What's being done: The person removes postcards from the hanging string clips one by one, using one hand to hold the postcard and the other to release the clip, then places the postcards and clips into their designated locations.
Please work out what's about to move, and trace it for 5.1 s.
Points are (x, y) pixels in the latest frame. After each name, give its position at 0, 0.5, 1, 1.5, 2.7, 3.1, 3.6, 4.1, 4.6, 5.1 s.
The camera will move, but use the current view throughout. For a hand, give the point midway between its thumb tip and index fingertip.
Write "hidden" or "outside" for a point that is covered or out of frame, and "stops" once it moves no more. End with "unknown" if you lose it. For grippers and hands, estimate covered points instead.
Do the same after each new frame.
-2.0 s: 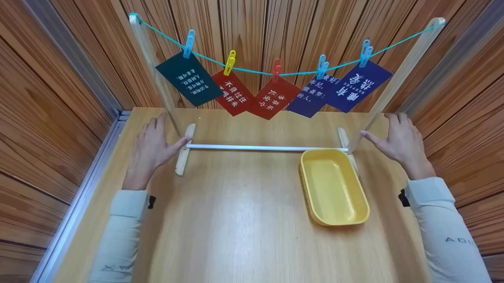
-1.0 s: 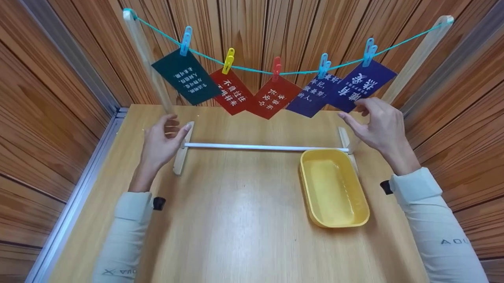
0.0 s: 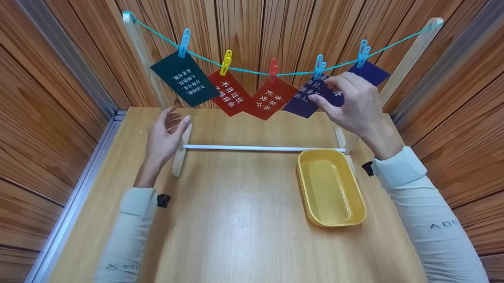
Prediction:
left hand: (187, 112) (184, 107) (184, 105) (185, 101) (185, 95) (185, 93) (183, 90) (183, 88) stops
right hand: (323, 93) (305, 86) (286, 78) (274, 67) (224, 57) (208, 53) (199, 45) (191, 42) (185, 39) (184, 38)

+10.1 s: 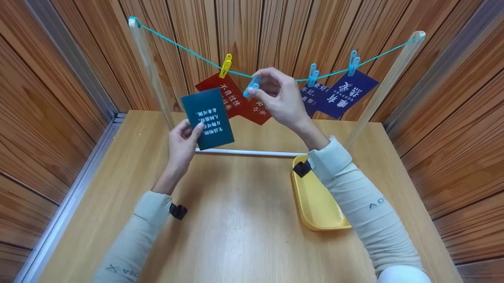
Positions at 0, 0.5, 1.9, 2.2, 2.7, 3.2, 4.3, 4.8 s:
dark green postcard: (207, 119) (217, 130) (241, 169) (245, 174) (249, 183) (254, 189) (261, 193) (264, 195)
light blue clothespin: (252, 86) (265, 103) (290, 132) (294, 136) (295, 144) (299, 150) (305, 168) (306, 170)
left hand: (204, 121) (214, 131) (238, 168) (242, 173) (247, 182) (250, 187) (258, 191) (258, 188)
right hand: (254, 85) (266, 103) (290, 133) (295, 136) (296, 144) (299, 149) (305, 168) (308, 173)

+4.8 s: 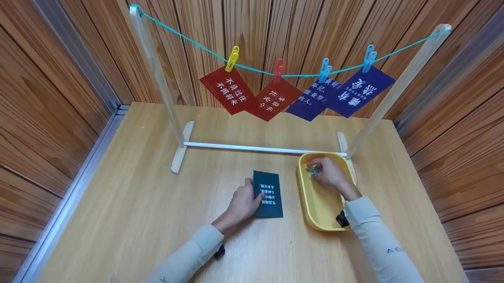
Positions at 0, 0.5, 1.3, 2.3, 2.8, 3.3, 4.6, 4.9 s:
left hand: (263, 186) (261, 187) (262, 188) (261, 188) (257, 185) (257, 178) (249, 162) (250, 156)
right hand: (315, 172) (316, 171) (317, 170) (317, 168) (313, 164) (310, 157) (300, 141) (299, 137)

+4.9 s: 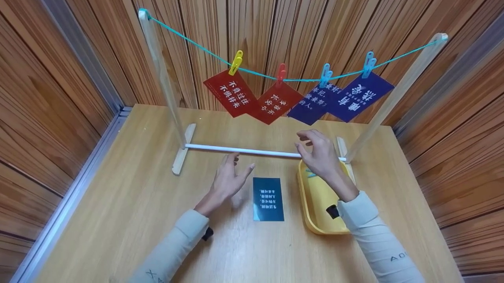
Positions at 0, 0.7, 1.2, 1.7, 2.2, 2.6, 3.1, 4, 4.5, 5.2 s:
left hand: (251, 158) (244, 146) (241, 142) (239, 136) (235, 129) (235, 123) (230, 115) (227, 104) (227, 98) (230, 95)
right hand: (299, 140) (294, 130) (291, 125) (285, 115) (275, 106) (266, 99) (260, 91) (250, 75) (246, 67) (242, 60)

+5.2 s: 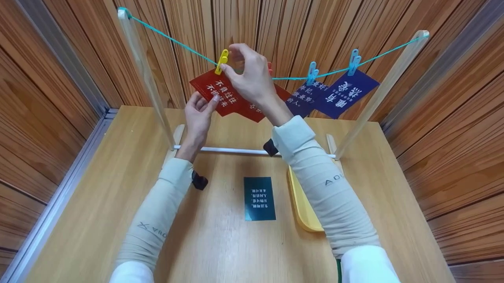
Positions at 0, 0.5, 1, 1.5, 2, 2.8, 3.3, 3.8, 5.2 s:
red postcard with two lines of white text: (217, 93) (218, 94) (217, 96) (219, 94) (219, 96) (219, 96) (223, 98) (223, 100) (231, 116)
yellow clothespin: (221, 62) (221, 62) (221, 65) (221, 64) (221, 66) (224, 62) (231, 57) (237, 59) (249, 89)
left hand: (217, 93) (219, 93) (220, 97) (221, 94) (221, 96) (221, 96) (223, 98) (224, 101) (230, 115)
right hand: (228, 58) (229, 57) (226, 58) (224, 57) (225, 62) (228, 54) (237, 48) (243, 52) (253, 85)

